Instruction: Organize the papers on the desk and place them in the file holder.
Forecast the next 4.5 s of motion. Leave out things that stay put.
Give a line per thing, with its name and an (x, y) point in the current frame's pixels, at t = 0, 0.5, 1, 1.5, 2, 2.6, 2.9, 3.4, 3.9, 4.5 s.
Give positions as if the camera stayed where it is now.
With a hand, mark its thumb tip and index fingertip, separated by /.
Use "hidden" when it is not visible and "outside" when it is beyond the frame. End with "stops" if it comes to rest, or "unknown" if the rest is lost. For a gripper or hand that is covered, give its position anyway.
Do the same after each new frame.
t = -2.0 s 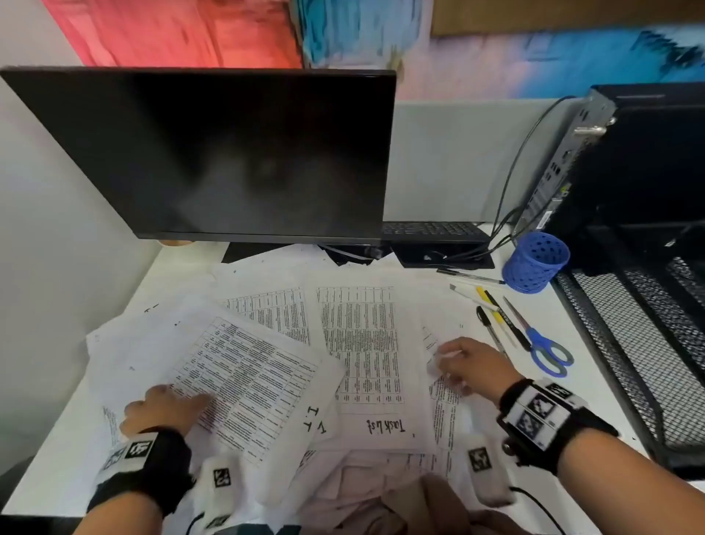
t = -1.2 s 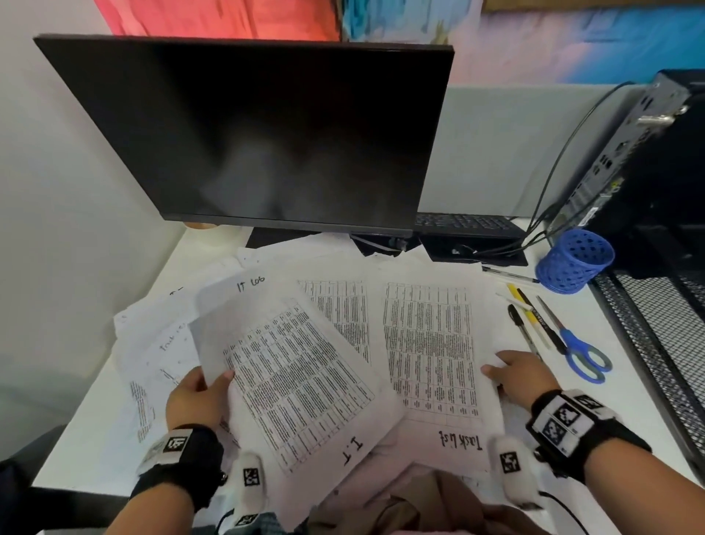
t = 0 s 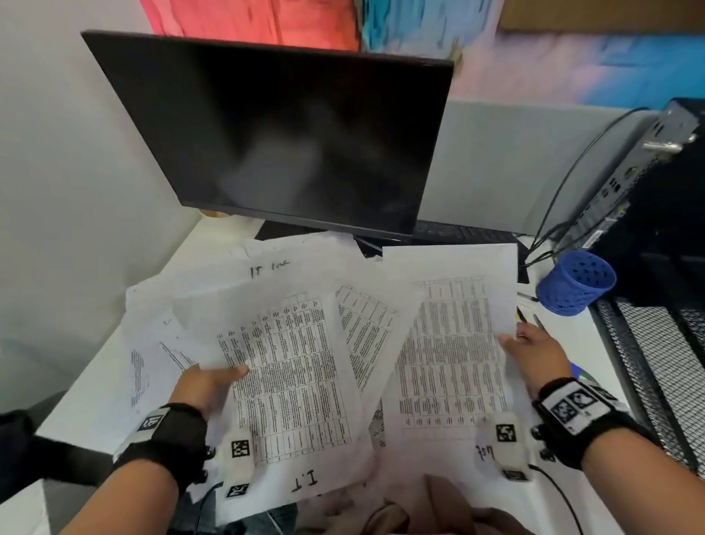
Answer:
paper stack marked I.T: (289, 381) (319, 327) (362, 354) (352, 354) (348, 361) (354, 334) (360, 313) (385, 222) (375, 287) (375, 264)
left hand: (256, 361)/(239, 369) (272, 326)/(271, 323) (327, 324)/(295, 289) (312, 309)/(303, 311) (311, 318)/(306, 312) (317, 308)/(307, 304) (325, 294)/(320, 268) (350, 245)/(341, 217) (357, 281)/(347, 244) (304, 247)/(307, 225)
right hand: (500, 335)/(497, 337) (449, 333)/(447, 332) (451, 350)/(447, 359) (450, 370)/(444, 367) (475, 293)/(464, 290) (420, 316)/(432, 291) (418, 291)/(427, 267) (430, 233)/(446, 208) (458, 201)/(455, 177) (444, 254)/(454, 237)

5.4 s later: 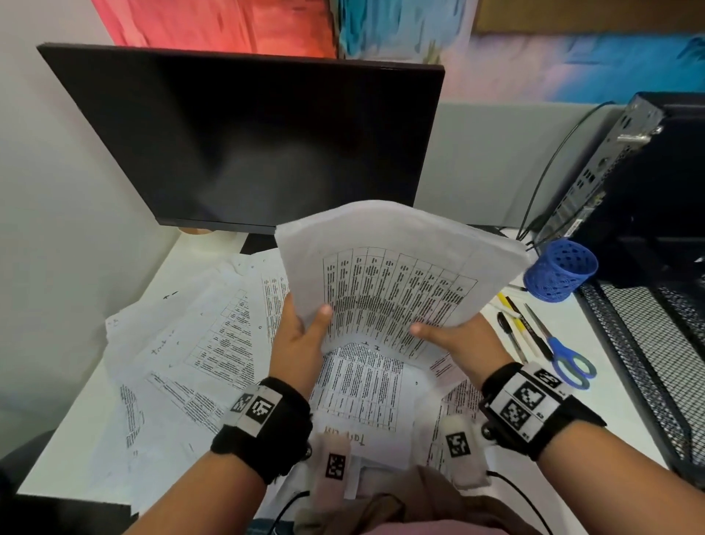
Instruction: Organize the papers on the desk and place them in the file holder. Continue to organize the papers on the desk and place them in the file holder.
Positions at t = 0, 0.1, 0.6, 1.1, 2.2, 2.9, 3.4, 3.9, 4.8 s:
paper stack marked I.T: (391, 287) (392, 289) (381, 282) (433, 285) hidden hidden (672, 257) stops
paper stack with Task List written at the bottom: (361, 392) (361, 392) (361, 392) (361, 392) (361, 392) (361, 392) (361, 392) (371, 350) (309, 371)
left hand: (330, 303)/(320, 278) (331, 303)/(318, 278) (329, 303)/(325, 286) (376, 295)/(380, 295) unknown
right hand: (407, 323)/(426, 294) (409, 325)/(427, 288) (434, 316)/(435, 293) (518, 326)/(514, 315) unknown

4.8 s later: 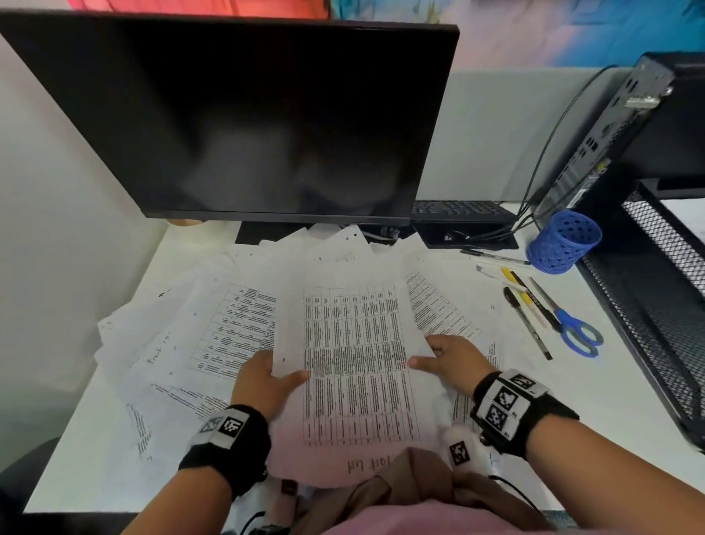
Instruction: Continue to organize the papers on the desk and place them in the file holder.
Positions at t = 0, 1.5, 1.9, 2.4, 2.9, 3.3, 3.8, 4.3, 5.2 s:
paper stack with Task List written at the bottom: (355, 364) (331, 370) (338, 354) (347, 341) (342, 379) (361, 369) (393, 291) (426, 208) (420, 257)
left hand: (309, 369)/(290, 361) (292, 407)/(275, 386) (298, 364)/(290, 362) (303, 348)/(287, 329) (299, 384)/(281, 377) (313, 358)/(298, 348) (337, 275)/(321, 250) (335, 231)/(302, 194) (357, 257)/(341, 234)
right hand: (403, 361)/(415, 363) (440, 361)/(431, 355) (493, 329)/(482, 325) (446, 337)/(442, 329) (491, 310)/(502, 304) (531, 238)/(529, 237) (578, 157)/(521, 196) (488, 239)/(489, 213) (478, 271)/(482, 235)

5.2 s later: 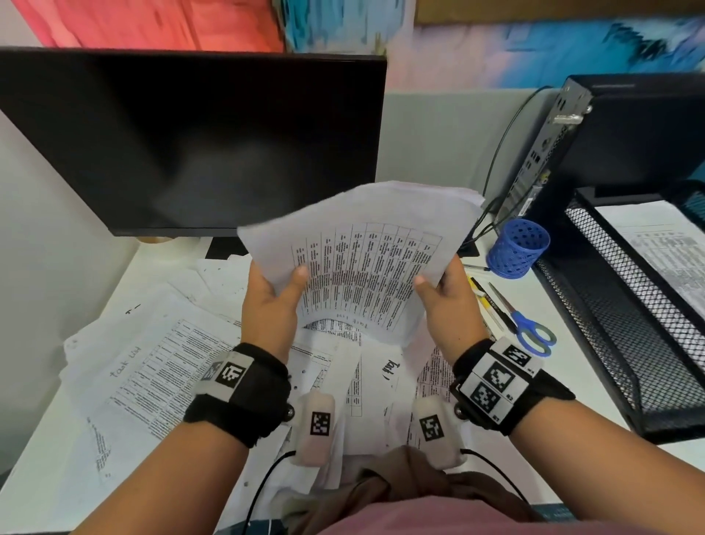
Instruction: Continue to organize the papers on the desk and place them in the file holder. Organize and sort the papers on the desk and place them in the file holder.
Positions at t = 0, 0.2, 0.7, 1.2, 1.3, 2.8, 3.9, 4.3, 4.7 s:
paper stack with Task List written at the bottom: (363, 265) (365, 266) (392, 254) hidden hidden (591, 218) stops
paper stack with gold Task List heading: (165, 381) (165, 381) (165, 381) (165, 381) (165, 381) (165, 381) (305, 385) (280, 367) (259, 365)
left hand: (302, 266)/(288, 246) (308, 272)/(298, 256) (342, 254)/(328, 226) unknown
right hand: (418, 276)/(420, 242) (417, 281)/(415, 254) (477, 299)/(467, 282) unknown

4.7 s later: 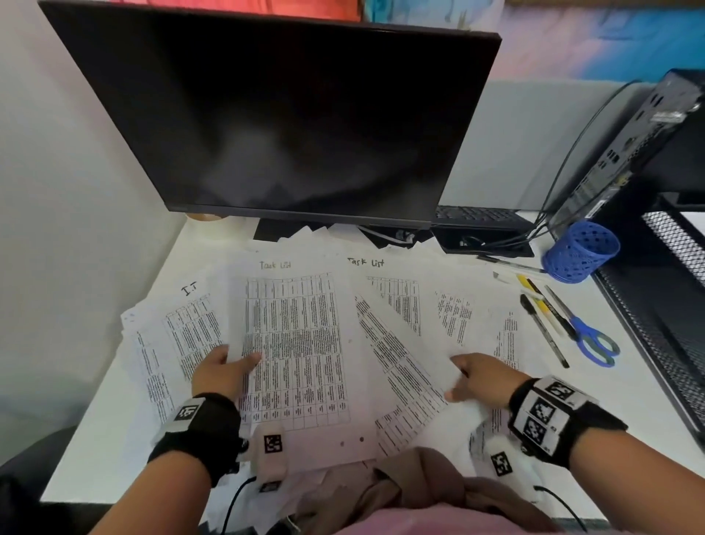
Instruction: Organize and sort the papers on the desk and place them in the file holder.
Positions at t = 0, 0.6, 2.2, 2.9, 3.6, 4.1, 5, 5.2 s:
paper stack with gold Task List heading: (295, 351) (284, 343) (361, 364) (331, 370) (352, 357) (356, 327) (407, 217) (401, 271)
left hand: (259, 351)/(250, 352) (242, 350)/(196, 334) (324, 364)/(314, 343) (276, 368)/(273, 361) (302, 355)/(304, 339) (290, 295)/(293, 277) (310, 239)/(296, 208) (343, 258)/(295, 213)
right hand: (439, 394)/(436, 373) (482, 350)/(493, 343) (438, 369)/(423, 355) (433, 353)/(437, 354) (456, 329)/(460, 332) (503, 256)/(498, 257) (475, 245)/(480, 217) (454, 271)/(478, 228)

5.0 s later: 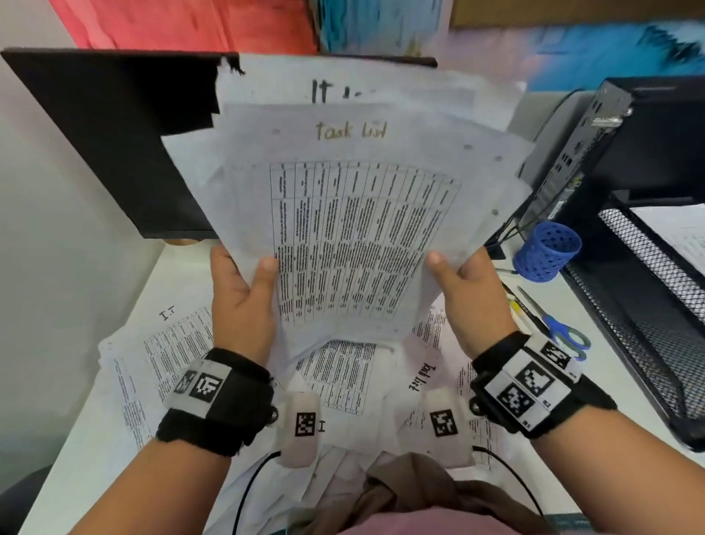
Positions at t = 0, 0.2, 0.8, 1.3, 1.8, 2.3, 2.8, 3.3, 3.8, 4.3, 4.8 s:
paper stack with gold Task List heading: (355, 232) (353, 283) (344, 283) (343, 282) (369, 278) (380, 255) (481, 217) hidden hidden hidden outside
left hand: (270, 258)/(252, 229) (303, 273)/(255, 233) (307, 279)/(269, 252) (285, 286)/(279, 261) (307, 306)/(295, 276) (325, 279)/(325, 262) (441, 259)/(450, 249) unknown
right hand: (429, 253)/(434, 226) (409, 279)/(432, 237) (431, 236)/(466, 166) (411, 265)/(422, 231) (423, 301)/(423, 275) (454, 296)/(451, 287) (598, 307)/(582, 296) unknown

